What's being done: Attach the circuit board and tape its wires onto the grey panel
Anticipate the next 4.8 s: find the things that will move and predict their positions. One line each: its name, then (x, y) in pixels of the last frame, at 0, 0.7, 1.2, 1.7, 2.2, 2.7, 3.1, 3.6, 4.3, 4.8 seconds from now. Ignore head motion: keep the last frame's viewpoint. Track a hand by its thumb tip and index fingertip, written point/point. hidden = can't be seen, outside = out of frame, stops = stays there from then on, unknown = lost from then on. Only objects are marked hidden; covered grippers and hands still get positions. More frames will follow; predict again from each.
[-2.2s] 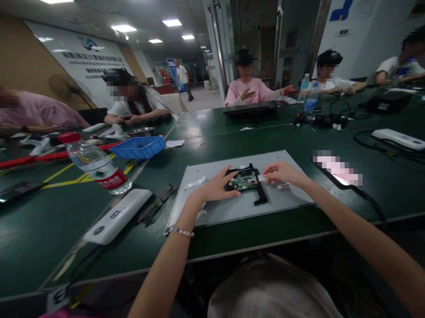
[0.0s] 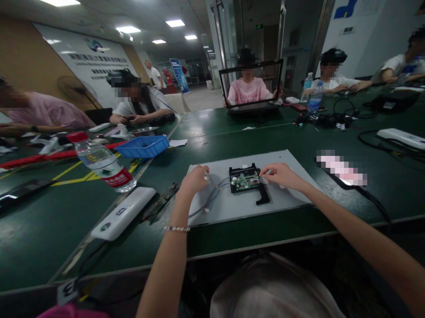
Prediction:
long white tape strip: (207, 178) (210, 180) (220, 192) (221, 191) (222, 192) (221, 192) (220, 190) (218, 188) (216, 185) (215, 184)
left hand: (202, 180)/(209, 174) (210, 175)/(210, 177) (214, 183)/(214, 183) (222, 190)/(219, 176) (224, 195)/(219, 181) (224, 195)/(219, 185) (224, 194)/(216, 179) (221, 189)/(216, 174) (248, 170)/(246, 158) (247, 173)/(245, 165)

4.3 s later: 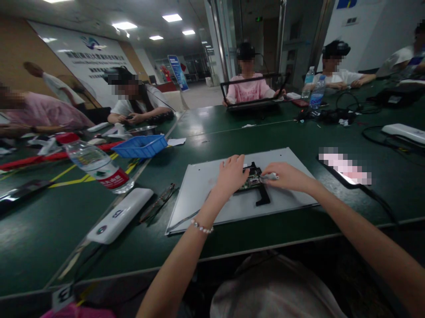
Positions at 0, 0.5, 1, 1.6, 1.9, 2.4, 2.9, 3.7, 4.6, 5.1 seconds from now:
short white tape strip: (267, 177) (266, 177) (275, 172) hidden hidden hidden (275, 173) hidden hidden hidden
small white tape piece: (244, 166) (244, 166) (244, 166) hidden hidden hidden (262, 160) hidden hidden hidden
left hand: (247, 170)/(245, 158) (246, 174)/(244, 165) (245, 174)/(244, 164) (234, 171)/(233, 172) (235, 172)/(234, 172) (235, 172)/(234, 172) (238, 171)/(235, 164) (250, 185)/(245, 166) (251, 184)/(245, 164) (251, 185)/(247, 168)
right hand: (267, 181)/(262, 179) (268, 175)/(264, 177) (270, 175)/(268, 173) (246, 168)/(244, 169) (247, 167)/(246, 167) (248, 164)/(246, 166) (263, 162)/(262, 162) (249, 166)/(247, 166) (249, 168)/(246, 170) (249, 169)/(245, 171)

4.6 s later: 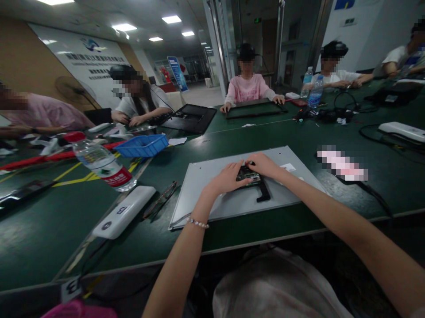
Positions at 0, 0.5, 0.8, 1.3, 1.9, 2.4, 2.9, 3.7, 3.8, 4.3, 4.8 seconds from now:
left hand: (251, 180)/(245, 161) (251, 181)/(247, 165) (251, 181)/(246, 165) (251, 181)/(246, 165) (251, 181)/(246, 164) (254, 179)/(255, 164) (263, 184)/(267, 182) (263, 188)/(268, 180) (263, 188)/(268, 180) (234, 169)/(231, 163) (215, 181)/(217, 179)
right hand: (249, 165)/(246, 167) (249, 166)/(245, 168) (250, 163)/(245, 163) (277, 170)/(273, 166) (273, 172)/(269, 171) (269, 174)/(266, 175) (267, 178)/(263, 177) (269, 176)/(266, 177) (269, 175)/(266, 177) (268, 169)/(264, 170) (268, 171)/(264, 173)

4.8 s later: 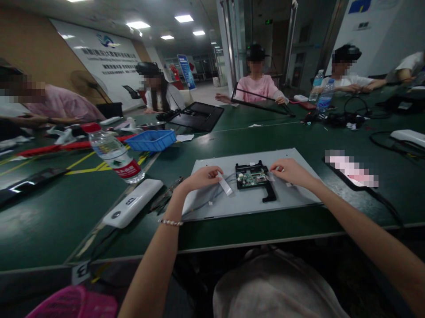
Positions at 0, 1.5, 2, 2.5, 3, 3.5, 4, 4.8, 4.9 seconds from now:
short white tape strip: (271, 176) (282, 170) hidden hidden hidden hidden hidden hidden hidden
long white tape strip: (225, 185) (225, 190) (226, 186) (218, 172) stops
left hand: (222, 178)/(223, 176) (227, 183)/(223, 182) (223, 184)/(221, 185) (213, 173)/(211, 175) (225, 169)/(227, 165) (232, 171)/(234, 166) (220, 165)/(222, 162) (249, 182)/(246, 159) (249, 184)/(245, 160)
right hand: (275, 171)/(270, 173) (283, 169)/(281, 166) (263, 165)/(259, 160) (256, 158)/(253, 161) (257, 159)/(250, 158) (255, 161)/(250, 163) (259, 159)/(255, 159) (254, 157)/(252, 156) (254, 157)/(253, 157)

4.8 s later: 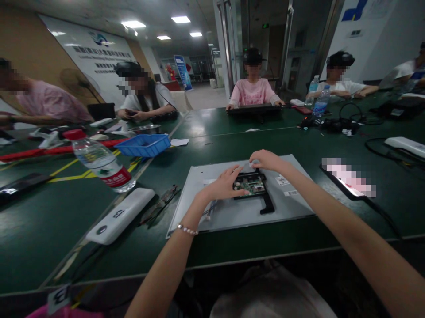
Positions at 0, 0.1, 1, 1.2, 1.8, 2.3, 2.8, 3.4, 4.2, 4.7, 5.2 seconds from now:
short white tape strip: hidden hidden hidden hidden (280, 178) (280, 178) (274, 179) (270, 186) stops
small white tape piece: (255, 163) (254, 164) (242, 171) (242, 172) hidden hidden hidden hidden hidden hidden hidden
left hand: (247, 193)/(244, 168) (247, 196)/(243, 169) (247, 197)/(244, 170) (247, 197)/(246, 172) (247, 198)/(242, 169) (247, 197)/(243, 169) (251, 195)/(250, 169) (266, 200)/(270, 186) (266, 197)/(269, 187) (213, 172)/(203, 171) (205, 176)/(207, 176)
right hand: (252, 166)/(250, 164) (252, 166)/(251, 166) (244, 173)/(244, 175) (244, 175)/(242, 176) (283, 172)/(279, 169) (287, 178)/(281, 174) (279, 180)/(275, 176) (272, 185)/(271, 184) (271, 187)/(270, 188) (272, 178)/(271, 183) (273, 178)/(271, 182)

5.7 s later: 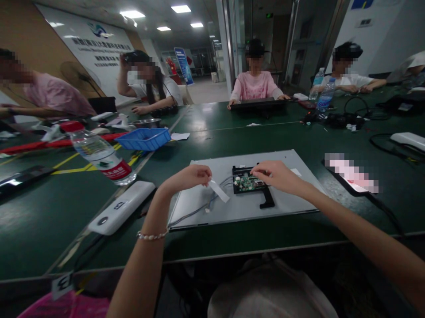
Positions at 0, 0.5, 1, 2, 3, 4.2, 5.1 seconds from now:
long white tape strip: (218, 190) (218, 191) (222, 196) (217, 187) hidden (211, 169) (211, 169)
left hand: (213, 180)/(212, 182) (214, 184)/(215, 183) (220, 194)/(218, 190) (209, 180)/(214, 179) (236, 165)/(238, 164) (237, 187)/(239, 163) (237, 195)/(242, 164)
right hand: (257, 176)/(251, 177) (229, 211)/(222, 201) (231, 242)/(225, 213) (273, 177)/(272, 176) (246, 166)/(243, 167) (259, 162)/(257, 163) (244, 166)/(242, 168)

